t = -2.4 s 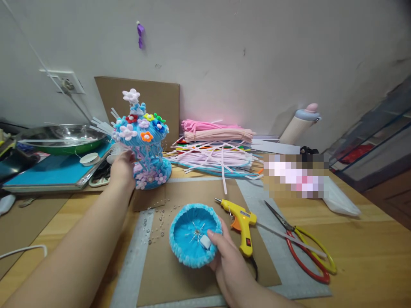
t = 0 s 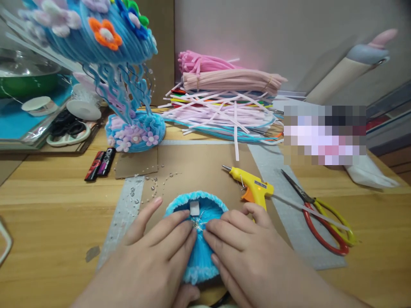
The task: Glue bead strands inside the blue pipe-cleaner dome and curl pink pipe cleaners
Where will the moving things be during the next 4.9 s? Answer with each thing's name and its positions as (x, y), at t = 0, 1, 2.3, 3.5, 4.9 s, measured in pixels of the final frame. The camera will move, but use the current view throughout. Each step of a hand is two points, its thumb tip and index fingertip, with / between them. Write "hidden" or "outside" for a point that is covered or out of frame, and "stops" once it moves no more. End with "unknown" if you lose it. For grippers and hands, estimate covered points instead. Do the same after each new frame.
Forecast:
left hand: (211, 281)/(206, 237) (207, 284)/(200, 239) (201, 268)/(200, 262) (201, 279)/(195, 268) (201, 272)/(191, 255)
right hand: (212, 249)/(211, 250) (209, 250)/(206, 251) (215, 243)/(212, 245) (207, 240)/(194, 230) (207, 245)/(195, 232)

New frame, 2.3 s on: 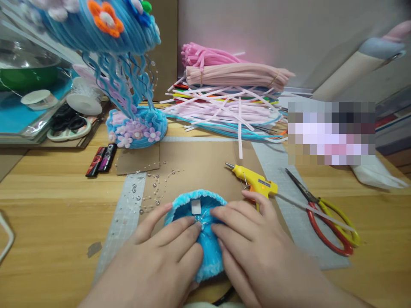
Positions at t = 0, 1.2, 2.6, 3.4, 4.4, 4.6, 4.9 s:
left hand: (204, 267)/(203, 260) (203, 278)/(197, 266) (204, 271)/(194, 253) (202, 277)/(192, 269) (193, 215)/(192, 230) (193, 216)/(191, 228) (192, 215)/(187, 224)
right hand: (218, 241)/(215, 244) (209, 238)/(197, 228) (210, 244)/(197, 230) (200, 265)/(194, 242) (209, 248)/(194, 233) (208, 250)/(194, 234) (210, 249)/(195, 237)

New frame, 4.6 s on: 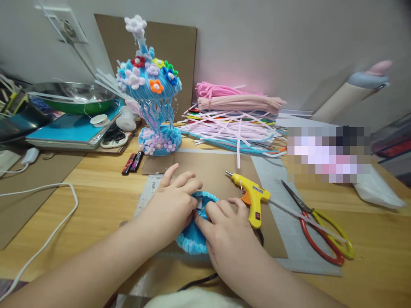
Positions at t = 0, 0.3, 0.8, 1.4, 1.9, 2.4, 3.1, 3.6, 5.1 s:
blue pipe-cleaner dome: (196, 222) (198, 222) (198, 222) (198, 223) (205, 221) (207, 221) (202, 206) (199, 212) (199, 201)
left hand: (196, 205)/(194, 215) (196, 205)/(191, 212) (192, 208)/(200, 207) (191, 197)/(200, 187) (182, 224)/(194, 199) unknown
right hand: (206, 233)/(196, 221) (207, 232)/(196, 223) (206, 230)/(196, 221) (211, 210)/(205, 188) (227, 225)/(219, 201) (221, 222)/(209, 205) (210, 192)/(209, 188) (205, 199)/(204, 198) (206, 195)/(205, 198)

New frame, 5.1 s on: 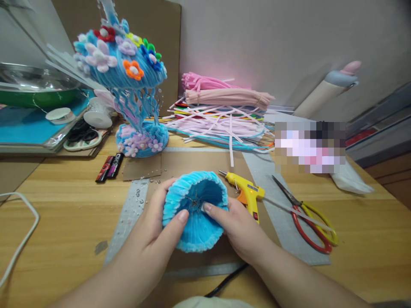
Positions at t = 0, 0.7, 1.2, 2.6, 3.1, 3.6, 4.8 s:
blue pipe-cleaner dome: (195, 211) (194, 213) (195, 211) (199, 226) (197, 220) (196, 224) (195, 225)
left hand: (186, 203)/(184, 182) (185, 204)/(182, 183) (176, 192)/(171, 182) (181, 205)/(183, 183) (182, 220)/(191, 193) (183, 215)/(183, 220) (193, 207)/(193, 215)
right hand: (202, 203)/(200, 206) (201, 204)/(200, 212) (223, 190)/(206, 178) unknown

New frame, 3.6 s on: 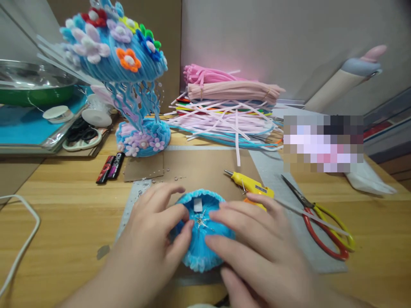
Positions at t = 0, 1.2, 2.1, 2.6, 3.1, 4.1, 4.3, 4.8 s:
blue pipe-cleaner dome: (202, 229) (201, 231) (200, 231) (200, 231) (200, 230) (205, 240) stops
left hand: (187, 221)/(188, 226) (198, 211)/(197, 219) (196, 212)/(195, 223) (194, 213)/(191, 226) (188, 218)/(193, 225) (202, 243)/(203, 233) (203, 243)/(204, 232) (205, 245)/(203, 233)
right hand: (236, 282)/(225, 264) (210, 241)/(191, 221) (211, 245)/(193, 227) (210, 244)/(194, 227) (218, 242)/(201, 232) (218, 229)/(211, 233) (218, 217)/(209, 221) (209, 217)/(207, 218)

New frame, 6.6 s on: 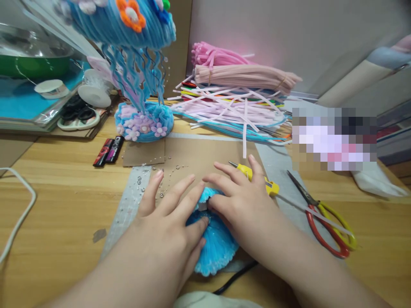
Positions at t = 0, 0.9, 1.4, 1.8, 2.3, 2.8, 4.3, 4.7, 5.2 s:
left hand: (209, 236)/(209, 224) (210, 237)/(210, 226) (208, 237)/(210, 225) (205, 235)/(208, 221) (203, 234)/(205, 223) (204, 240)/(210, 229) (204, 238)/(205, 235) (204, 240)/(204, 237) (205, 239)/(209, 234)
right hand: (208, 205)/(210, 209) (214, 204)/(214, 208) (217, 208)/(215, 212) (215, 228)/(218, 230) (215, 228)/(213, 234) (211, 234)/(213, 237) (212, 220)/(209, 225) (213, 219)/(209, 224) (210, 215)/(209, 222)

